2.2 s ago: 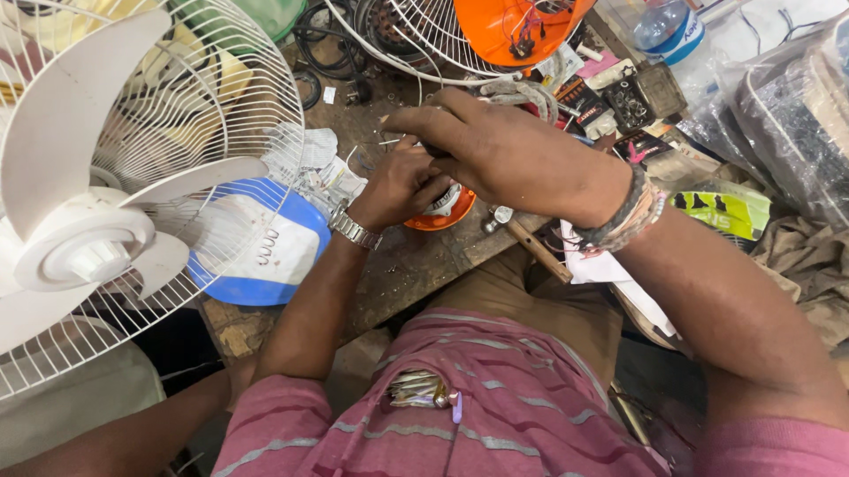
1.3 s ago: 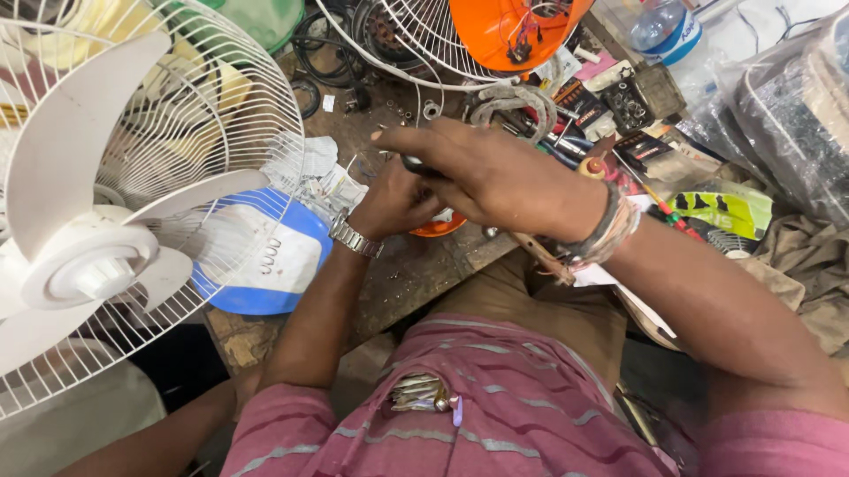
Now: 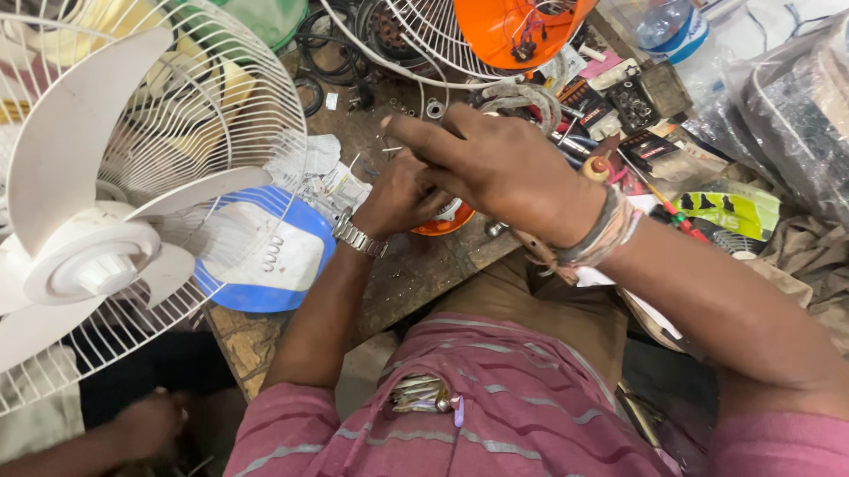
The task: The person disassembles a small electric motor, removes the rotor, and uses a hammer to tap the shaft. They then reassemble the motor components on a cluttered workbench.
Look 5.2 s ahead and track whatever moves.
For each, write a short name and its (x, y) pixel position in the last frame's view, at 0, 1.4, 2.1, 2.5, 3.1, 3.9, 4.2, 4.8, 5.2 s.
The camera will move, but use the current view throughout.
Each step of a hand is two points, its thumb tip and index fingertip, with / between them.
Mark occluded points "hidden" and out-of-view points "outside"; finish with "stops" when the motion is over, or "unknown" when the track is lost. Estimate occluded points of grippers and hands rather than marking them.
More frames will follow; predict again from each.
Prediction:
screwdriver with dark handle: hidden (432, 128) (434, 131) (418, 126) (431, 117) (441, 112) (428, 153) (428, 151) (424, 146)
left hand: (451, 193)/(451, 178) (453, 194)/(450, 183) (448, 189)/(449, 178) (445, 187)/(447, 177) (449, 188)/(449, 181) (451, 189)/(428, 196) (455, 188)/(448, 182) (457, 187)/(432, 188) (446, 184)/(453, 179)
right hand: (431, 179)/(395, 126) (446, 180)/(392, 135) (426, 179)/(389, 128) (424, 175)/(389, 133) (435, 167)/(385, 123) (427, 164)/(404, 111) (448, 169)/(382, 136) (439, 160)/(383, 117) (428, 173)/(405, 134)

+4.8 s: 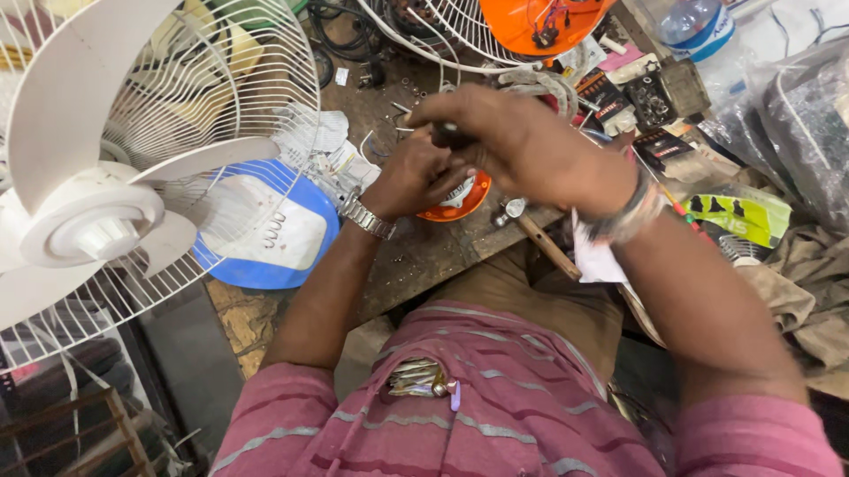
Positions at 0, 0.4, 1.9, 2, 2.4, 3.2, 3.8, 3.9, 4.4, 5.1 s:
grey metal electric motor with white wires: (456, 189) (454, 190) hidden hidden hidden (440, 145) (442, 143) (442, 142) (440, 139) (436, 135)
screwdriver with dark handle: (450, 134) (445, 129) (468, 113) (475, 112) (487, 116) (508, 124) (507, 131) (507, 132) (503, 132) (497, 131)
left hand: (468, 175)/(442, 175) (456, 171)/(464, 166) (471, 177)/(473, 149) (469, 181)/(473, 160) (477, 169)/(465, 134) (469, 186)/(473, 170) (475, 182)/(474, 169) (473, 185)/(469, 175) (474, 181)/(473, 169) (469, 187)/(461, 177)
right hand: (459, 144)/(406, 96) (447, 157)/(427, 115) (436, 128)/(420, 146) (441, 109)/(430, 119) (481, 97)/(465, 136) (467, 104)/(460, 111) (461, 84)/(448, 100) (491, 104)/(481, 114) (453, 87)/(441, 114) (466, 101)/(455, 104)

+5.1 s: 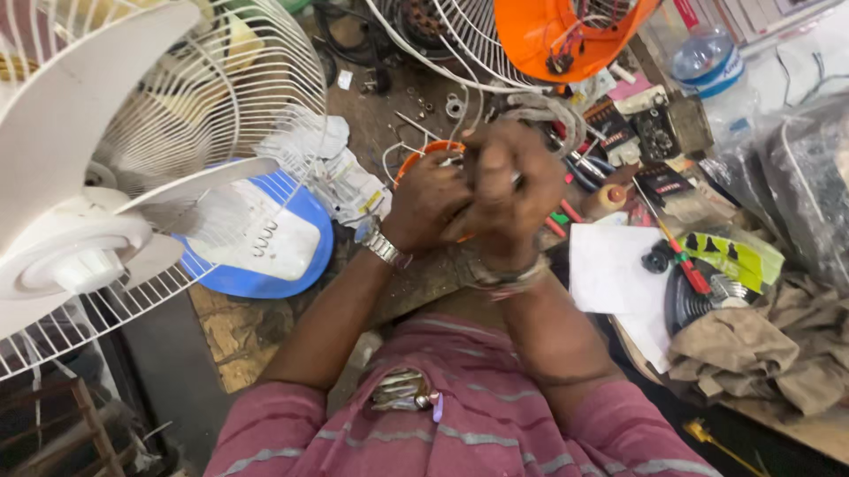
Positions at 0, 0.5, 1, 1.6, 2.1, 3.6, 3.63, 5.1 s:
grey metal electric motor with white wires: (448, 164) hidden hidden hidden hidden (455, 179) (456, 183) (443, 187)
screwdriver with dark handle: (516, 179) (495, 163) (499, 148) (506, 158) (507, 157) (517, 192) (517, 196) (546, 283)
round orange plastic cover: (440, 189) (440, 189) (440, 189) (440, 189) (440, 189) (440, 189) (440, 189) (447, 211)
left hand: (477, 218)/(470, 208) (491, 216)/(490, 192) (484, 206)/(475, 193) (484, 214)/(491, 203) (487, 209)/(496, 198) (482, 222)/(476, 215) (483, 221)/(477, 214) (438, 249)/(400, 225)
right hand: (488, 149)/(475, 146) (469, 168)/(443, 197) (461, 156)/(448, 174) (472, 158)/(467, 170) (491, 179)/(481, 190) (493, 166)/(502, 165) (492, 164)/(499, 162) (534, 296)/(551, 277)

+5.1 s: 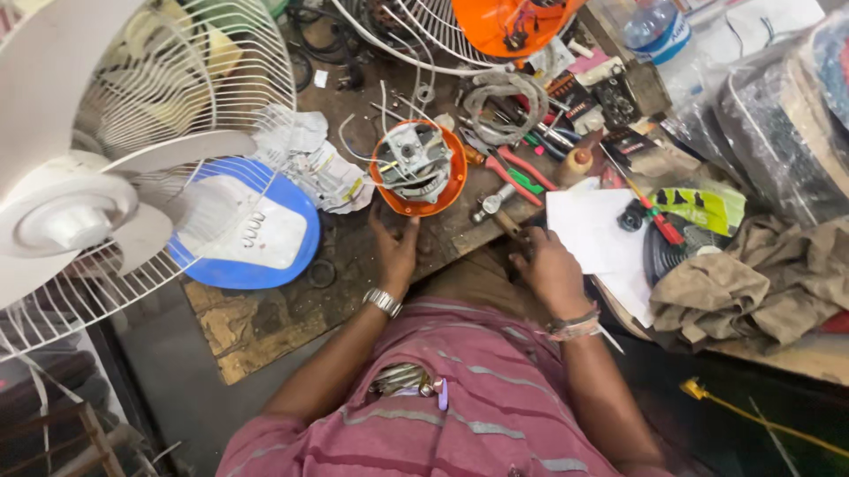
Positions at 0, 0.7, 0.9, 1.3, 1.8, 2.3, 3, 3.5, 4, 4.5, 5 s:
grey metal electric motor with white wires: (415, 159) (421, 189) (427, 187) (435, 180) (439, 199) stops
screwdriver with dark handle: (523, 242) (545, 231) (583, 191) (601, 140) (498, 96) (500, 90) hidden hidden hidden (503, 83) (512, 80)
round orange plastic cover: (419, 178) (426, 211) (429, 213) (439, 214) stops
left hand: (416, 219)/(377, 202) (399, 200)/(408, 173) (421, 168)/(430, 140) (422, 134)/(423, 109) (473, 174)/(468, 162) (473, 176)/(463, 166) (475, 176)/(475, 158) (474, 176)/(472, 161) (469, 177)/(466, 167) (472, 177)/(464, 170) (469, 176)/(472, 162)
right hand: (512, 256)/(527, 236) (529, 236)/(544, 215) (547, 180)/(561, 166) (626, 150)/(592, 121) (481, 85)/(471, 79) (462, 96)/(471, 66) (487, 70)/(470, 101) (482, 68)/(468, 102) (482, 91)/(473, 122) (486, 95)/(477, 121) (500, 79)/(489, 87)

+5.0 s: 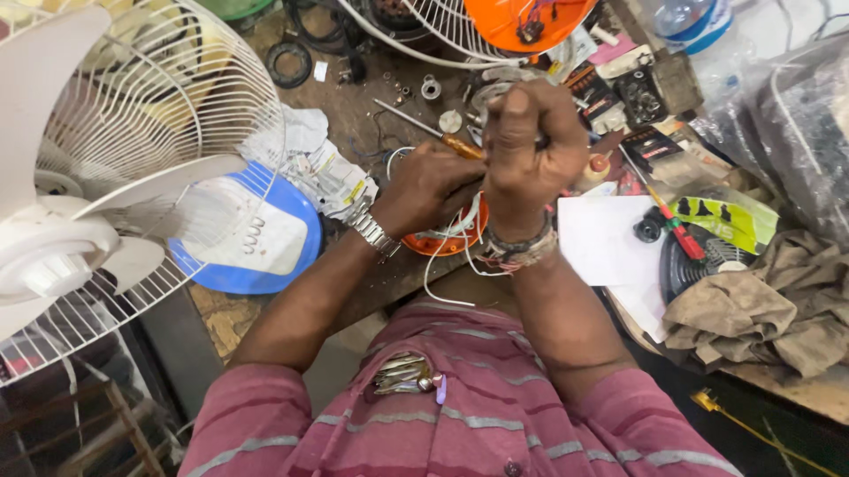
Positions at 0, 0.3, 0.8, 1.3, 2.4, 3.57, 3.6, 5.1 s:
grey metal electric motor with white wires: (448, 215) (449, 214) (445, 216) (442, 214) (440, 211) (440, 213) (439, 215) (406, 164)
screwdriver with dark handle: (527, 117) (530, 123) (510, 112) (495, 104) (488, 121) (535, 120) (548, 116) (524, 234)
left hand: (477, 188)/(481, 173) (479, 187)/(477, 178) (475, 186)/(478, 171) (474, 188)/(468, 180) (473, 185)/(485, 167) (461, 184)/(467, 166) (457, 184)/(463, 166) (385, 167)/(392, 140)
right hand: (513, 102)/(500, 104) (514, 137)/(489, 156) (515, 88)/(493, 94) (507, 114)/(478, 126) (519, 104)/(499, 103) (507, 111)/(536, 93) (520, 119)/(552, 98) (507, 238)/(529, 221)

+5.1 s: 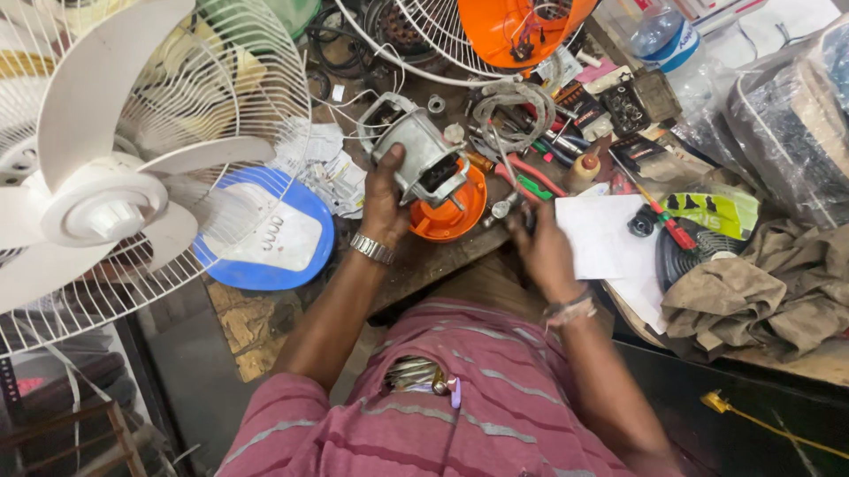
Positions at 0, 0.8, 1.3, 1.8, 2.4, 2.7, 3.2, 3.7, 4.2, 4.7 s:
grey metal electric motor with white wires: (417, 152) (457, 173) (461, 172) (448, 164) (446, 166) (437, 164) (425, 161) (428, 156) (443, 181) (435, 155)
screwdriver with dark handle: (527, 212) (528, 177) stops
hammer with wooden handle: (508, 216) (508, 216) (508, 216) (508, 216) (508, 216) (508, 216) (508, 216) (511, 232) (521, 223) (528, 228)
left hand: (399, 151)/(403, 134) (453, 194)/(435, 148) (456, 198)/(438, 146) (443, 186)/(434, 140) (442, 183)/(428, 135) (427, 171)/(416, 130) (427, 175)/(402, 132) (453, 189)/(410, 141) (466, 217)/(414, 144) (447, 175)/(410, 122)
right hand: (511, 225)/(530, 210) (482, 222)/(493, 178) (488, 223)/(494, 184) (471, 222)/(481, 182) (471, 215)/(474, 194) (503, 214)/(493, 187) (495, 243)/(500, 224) (503, 245)/(508, 226) (515, 244)/(522, 219) (524, 246)/(535, 215)

